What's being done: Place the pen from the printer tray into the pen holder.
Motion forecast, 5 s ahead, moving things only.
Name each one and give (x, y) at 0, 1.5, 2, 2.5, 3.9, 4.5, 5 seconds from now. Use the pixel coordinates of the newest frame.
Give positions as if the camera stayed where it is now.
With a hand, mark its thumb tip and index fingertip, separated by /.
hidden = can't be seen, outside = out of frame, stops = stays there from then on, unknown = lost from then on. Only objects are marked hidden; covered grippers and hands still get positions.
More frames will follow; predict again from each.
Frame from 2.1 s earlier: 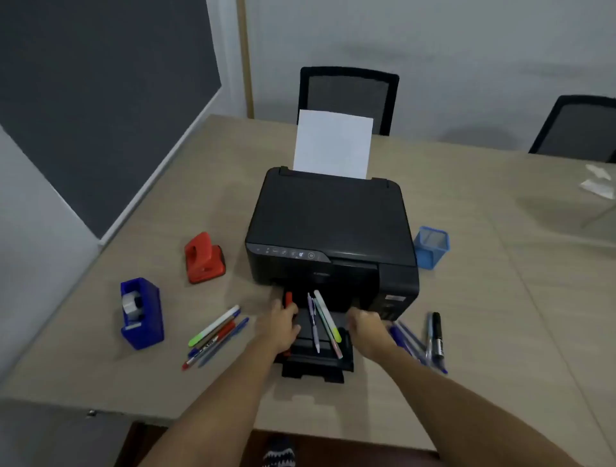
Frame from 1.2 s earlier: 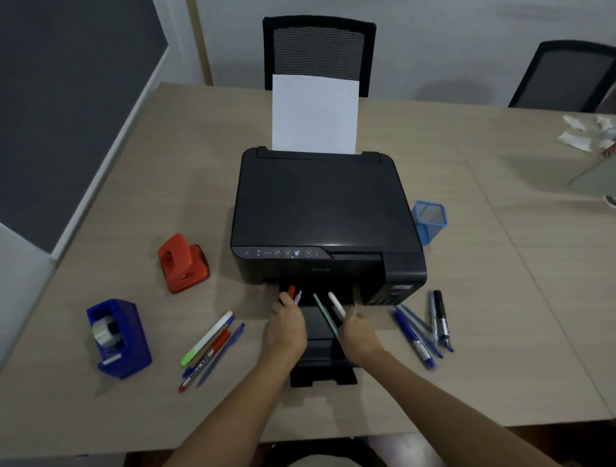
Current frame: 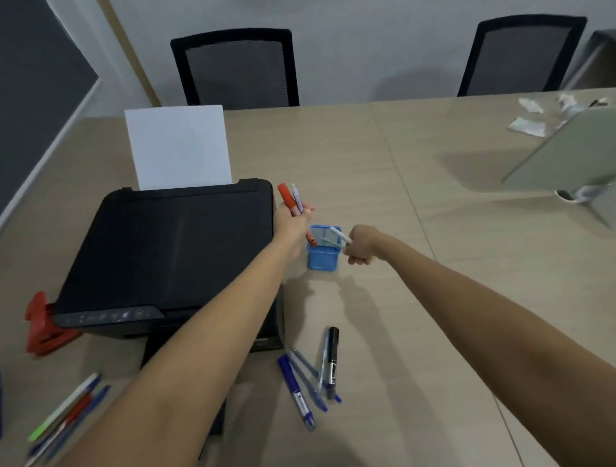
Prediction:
red marker and lilac pen: (296, 212) (310, 243) (310, 243) (310, 243) (310, 243) hidden hidden
white highlighter and green pencil: (345, 239) (333, 245) (333, 245) (333, 245) (333, 245) (333, 245) hidden
blue marker: (296, 391) (301, 387) (312, 381) (309, 232) hidden hidden hidden
black marker and pale blue pen: (330, 361) (350, 364) (361, 344) (352, 217) (325, 231) stops
blue ballpoint pen: (308, 384) (308, 384) (308, 384) (308, 384) (305, 382) (319, 287) (321, 243)
blue ballpoint pen: (316, 375) (316, 375) (316, 375) (316, 375) (319, 378) (364, 302) (339, 241)
left hand: (307, 214)/(309, 209) (296, 403)/(305, 378) (305, 385)/(309, 377) (314, 230)/(307, 236) (309, 390)/(310, 390) (315, 275)/(313, 234) (315, 243)/(319, 240)
right hand: (350, 251)/(352, 258) (342, 350)/(351, 345) (350, 327)/(350, 334) (348, 208)/(350, 205) (333, 406)/(343, 398) (391, 301)/(388, 303) (355, 232)/(348, 234)

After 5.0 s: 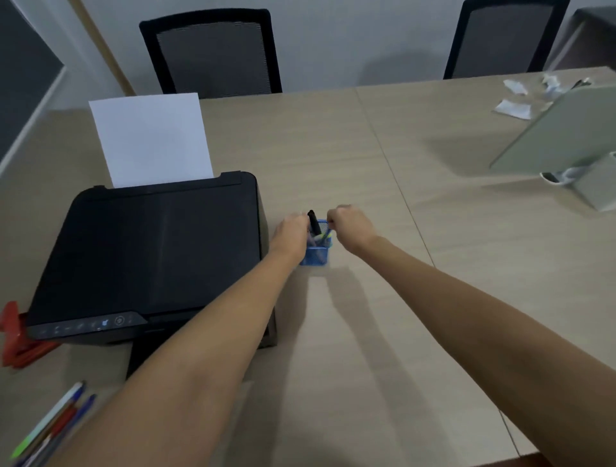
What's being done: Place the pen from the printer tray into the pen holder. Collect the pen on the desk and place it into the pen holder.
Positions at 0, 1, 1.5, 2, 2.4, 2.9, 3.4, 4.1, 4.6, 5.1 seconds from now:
blue ballpoint pen: (326, 233) (314, 236) (314, 236) (314, 236) (314, 236) (314, 236) (314, 236) hidden hidden hidden
white highlighter and tan pen: (48, 422) (48, 422) (52, 417) (54, 415) (35, 426) outside outside (300, 219) (318, 224) (305, 230)
red marker and blue pen: (61, 430) (61, 430) (61, 430) (70, 448) (90, 434) (88, 436) (36, 349) (348, 207) (327, 220) (317, 215)
left hand: (301, 237)/(306, 233) outside (29, 425)/(38, 415) (47, 423)/(46, 416) (35, 438)/(33, 431) outside outside (308, 222)/(312, 215) (318, 218)/(317, 213) (291, 233)/(308, 234)
right hand: (342, 224)/(336, 226) outside (50, 428)/(66, 421) (80, 412)/(74, 428) (91, 412)/(114, 401) (58, 436)/(74, 429) outside (348, 205)/(346, 200) (325, 211)/(325, 216) (336, 231)/(327, 231)

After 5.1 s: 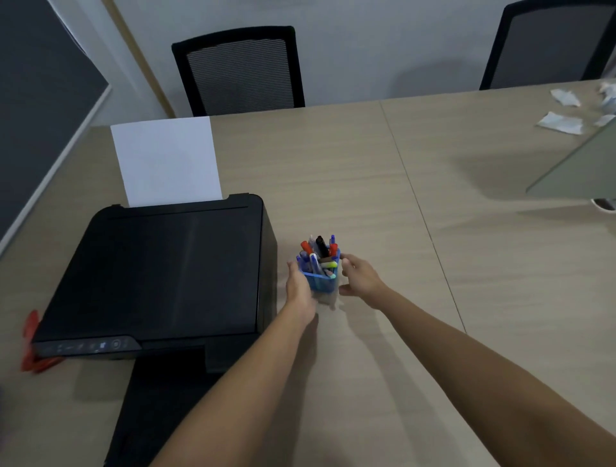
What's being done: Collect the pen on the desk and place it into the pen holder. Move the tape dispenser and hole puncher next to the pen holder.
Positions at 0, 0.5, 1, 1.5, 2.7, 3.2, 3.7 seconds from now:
blue mesh pen holder: (321, 274) (317, 264) (311, 262) stops
blue tape dispenser: outside outside outside outside outside (46, 284) (337, 328)
red hole puncher: (35, 345) (35, 345) (35, 345) (35, 345) outside (158, 185) (400, 243)
left hand: (294, 259)/(314, 259) (286, 247)/(310, 248) (221, 175)/(241, 185) outside outside (22, 334)/(11, 321) (347, 359)/(329, 346)
right hand: (343, 259)/(334, 257) (332, 250)/(322, 245) (303, 184)/(307, 182) outside/(1, 254) outside (153, 181)/(189, 164) (405, 241)/(408, 240)

